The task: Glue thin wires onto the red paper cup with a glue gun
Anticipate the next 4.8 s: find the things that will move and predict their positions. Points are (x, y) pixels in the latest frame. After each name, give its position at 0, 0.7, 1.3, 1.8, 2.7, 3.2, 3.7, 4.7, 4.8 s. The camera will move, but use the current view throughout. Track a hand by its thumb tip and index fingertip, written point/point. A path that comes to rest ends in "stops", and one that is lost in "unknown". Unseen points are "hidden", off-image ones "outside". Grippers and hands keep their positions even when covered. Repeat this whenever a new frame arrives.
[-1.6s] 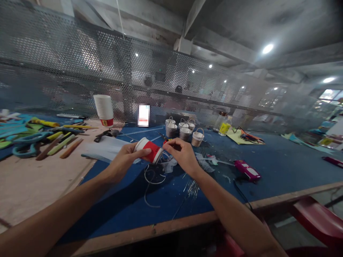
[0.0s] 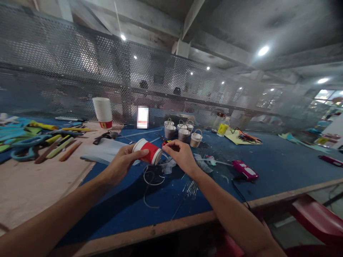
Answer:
left hand: (151, 151)/(150, 153) (150, 150)/(150, 151) (149, 149)/(148, 150) (147, 147)/(145, 150) (146, 146)/(146, 148) (145, 146)/(147, 146) (144, 145)/(148, 145) (144, 143)/(150, 142) (144, 143)/(150, 142)

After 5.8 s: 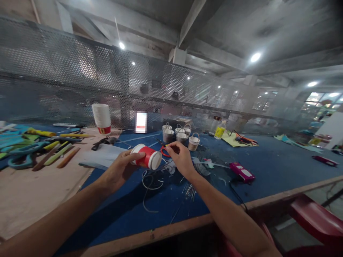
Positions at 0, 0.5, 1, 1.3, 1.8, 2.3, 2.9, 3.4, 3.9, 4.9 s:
red paper cup: (147, 157) (146, 155) (144, 153) (144, 153) (143, 153) (143, 153) (146, 149) (148, 156) (145, 157) (143, 156)
left hand: (147, 154)/(147, 156) (146, 152)/(146, 155) (144, 150)/(144, 152) (144, 150)/(143, 152) (142, 148)/(147, 148) (143, 147)/(147, 148) (147, 152)/(149, 150) (153, 158)/(154, 155) (150, 160)/(149, 157) (148, 156)/(146, 153)
right hand: (167, 147)/(167, 149) (162, 151)/(163, 154) (164, 150)/(165, 153) (164, 150)/(165, 153) (161, 154)/(162, 155) (161, 155)/(160, 156) (166, 148)/(163, 149) (161, 152)/(159, 155) (162, 149)/(161, 151) (192, 170)/(199, 174)

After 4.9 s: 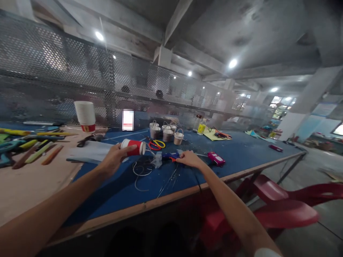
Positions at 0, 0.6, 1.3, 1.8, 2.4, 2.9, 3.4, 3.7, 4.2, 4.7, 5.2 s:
red paper cup: (133, 148) (135, 148) (131, 141) (128, 139) (128, 139) (128, 138) (127, 138) (127, 139) (127, 139) stops
blue glue gun: (173, 155) (175, 131) (164, 138) (159, 144) (158, 144) (158, 146) (157, 147) (157, 147) (157, 147) (158, 147) (160, 145)
left hand: (138, 147)/(136, 146) (140, 147)/(138, 148) (137, 146)/(135, 147) (135, 142)/(134, 142) (135, 141)/(133, 141) (135, 141)/(134, 141) (134, 140)/(134, 141) (134, 140)/(133, 141) (133, 140)/(133, 141) (134, 141)/(133, 141) (135, 142)/(135, 142)
right hand: (176, 160)/(183, 163) (174, 139)/(176, 138) (159, 143)/(159, 147) (156, 150)/(155, 148) (155, 151)/(156, 151) (155, 151)/(157, 150) (155, 152)/(157, 151) (155, 152)/(158, 152) (155, 153)/(157, 152) (156, 152)/(158, 149) (157, 150)/(158, 147)

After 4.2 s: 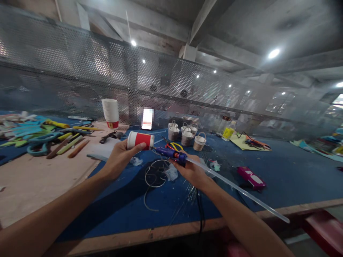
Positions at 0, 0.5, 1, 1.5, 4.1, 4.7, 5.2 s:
red paper cup: (141, 141) (142, 142) (143, 143) (143, 143) (147, 146) stops
blue glue gun: (174, 155) (175, 155) (177, 153) (177, 153) (202, 151) (183, 149) (172, 146)
left hand: (147, 144)/(147, 144) (148, 145)/(148, 144) (149, 147)/(149, 145) (149, 147)/(149, 146) (152, 151)/(150, 148) (151, 151)/(150, 147) unknown
right hand: (171, 161)/(174, 159) (172, 160)/(175, 156) (173, 158)/(175, 154) (173, 158)/(175, 153) (199, 152)/(205, 159) (184, 148)/(189, 155) (174, 144)/(179, 144)

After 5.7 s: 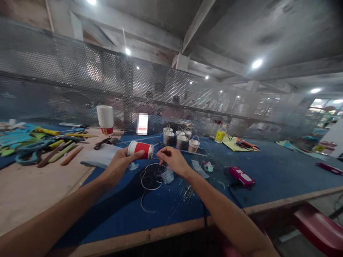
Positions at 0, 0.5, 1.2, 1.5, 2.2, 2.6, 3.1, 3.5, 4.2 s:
red paper cup: (140, 150) (145, 156) stops
left hand: (146, 152)/(146, 152) (151, 158)/(150, 157) (152, 160)/(151, 162) (152, 160)/(150, 161) (151, 161)/(151, 161) (151, 161)/(150, 162) (151, 163)/(150, 162) (151, 164)/(150, 161) (149, 156)/(150, 157)

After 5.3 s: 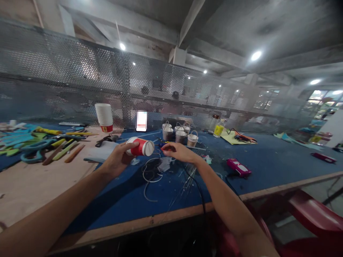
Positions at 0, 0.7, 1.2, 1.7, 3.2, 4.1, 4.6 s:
red paper cup: hidden (134, 144) (132, 142) (132, 141) (144, 149) (139, 143) (137, 141)
blue glue gun: (161, 146) (161, 146) (161, 146) (161, 146) (169, 147) (175, 129) (172, 140)
crumpled clear plastic scrap: (165, 163) (180, 153) (201, 151) (215, 144) (214, 148) stops
right hand: (163, 154)/(161, 150) (182, 145)/(185, 151) (200, 138)/(203, 145) (217, 129)/(219, 137) (171, 151)/(176, 155) (174, 139)/(172, 140) (166, 149)/(167, 152)

